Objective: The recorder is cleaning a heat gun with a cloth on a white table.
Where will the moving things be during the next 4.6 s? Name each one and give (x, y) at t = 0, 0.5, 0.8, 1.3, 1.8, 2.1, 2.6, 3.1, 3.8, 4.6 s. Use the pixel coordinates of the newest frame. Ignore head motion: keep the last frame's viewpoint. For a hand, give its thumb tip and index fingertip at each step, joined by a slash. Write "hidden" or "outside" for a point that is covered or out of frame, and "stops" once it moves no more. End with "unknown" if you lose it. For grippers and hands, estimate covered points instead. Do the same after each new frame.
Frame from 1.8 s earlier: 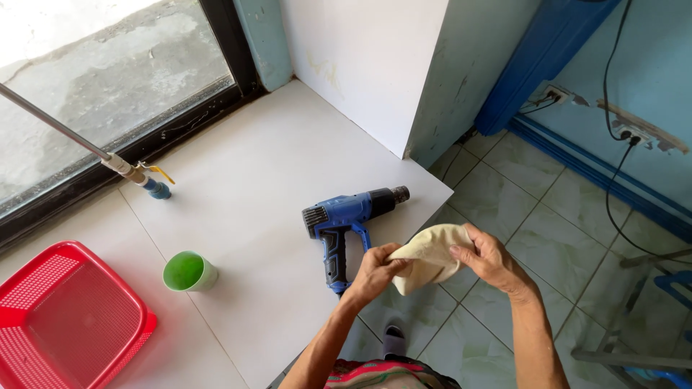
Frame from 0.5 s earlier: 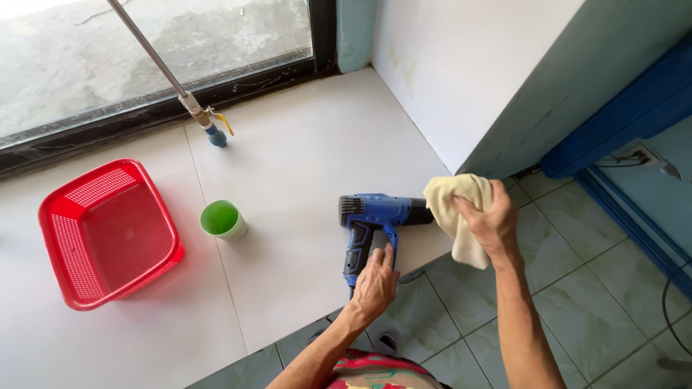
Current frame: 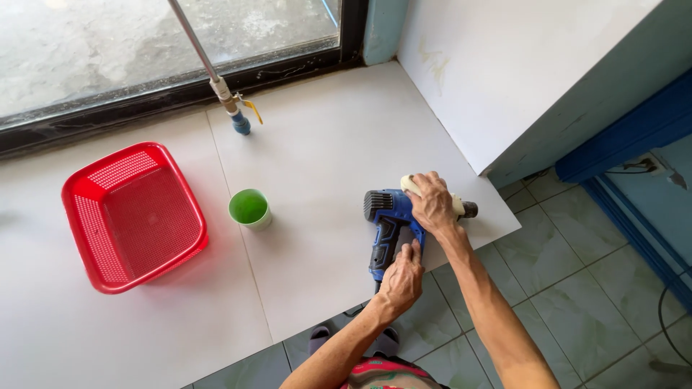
pale yellow cloth: (413, 186) (408, 198) (409, 204) (405, 204) (402, 202) (422, 221) (406, 230) (404, 217) (451, 299) (422, 349)
left hand: (417, 272)/(413, 241) (412, 275)/(413, 247) (412, 276)/(414, 255) (414, 274)/(418, 252) (412, 275)/(416, 250) (412, 274)/(413, 243) (413, 275)/(412, 259) (412, 276)/(415, 260) (443, 279)/(449, 280) (416, 288)/(419, 274)
right hand: (407, 192)/(413, 182) (403, 204)/(412, 175) (410, 224)/(400, 209) (403, 220)/(398, 207) (398, 216)/(396, 198) (426, 230)/(417, 221) (404, 239)/(400, 230) (406, 230)/(397, 214) (483, 302)/(482, 275) (440, 361)/(428, 344)

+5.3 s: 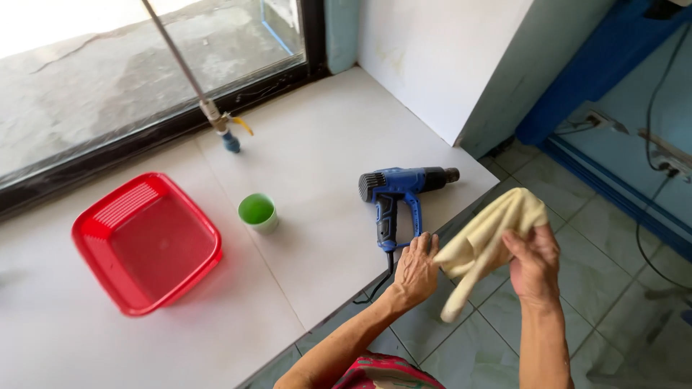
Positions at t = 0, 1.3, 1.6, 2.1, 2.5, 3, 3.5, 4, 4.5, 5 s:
pale yellow cloth: (489, 240) (396, 187) (378, 191) (421, 189) (375, 193) (428, 187) (425, 197) (419, 201) (438, 210) (427, 225)
left hand: (430, 271)/(432, 237) (414, 250)/(423, 234) (413, 253)/(418, 240) (413, 249)/(421, 226) (412, 252)/(417, 241) (412, 249)/(421, 224) (414, 250)/(424, 224) (414, 251)/(422, 232) (414, 250)/(421, 245) (415, 249)/(422, 241)
right hand: (507, 234)/(522, 200) (396, 188)/(395, 179) (385, 197)/(381, 190) (422, 184)/(417, 176) (384, 197)/(377, 190) (431, 180)/(426, 178) (430, 193)/(425, 188) (424, 206)/(421, 195) (427, 207)/(425, 198) (431, 231)/(428, 219)

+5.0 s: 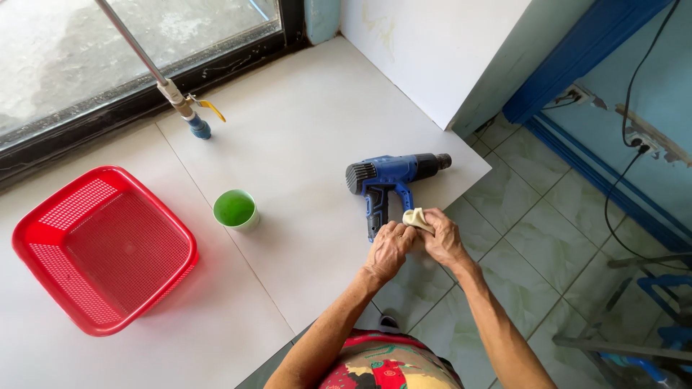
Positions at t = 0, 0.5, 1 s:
pale yellow cloth: (415, 219) (374, 197) (385, 235)
left hand: (403, 245)/(411, 236) (390, 246)/(368, 210) (381, 245)/(358, 205)
right hand: (420, 226)/(416, 213) (377, 202)/(377, 189) (390, 233)/(385, 226)

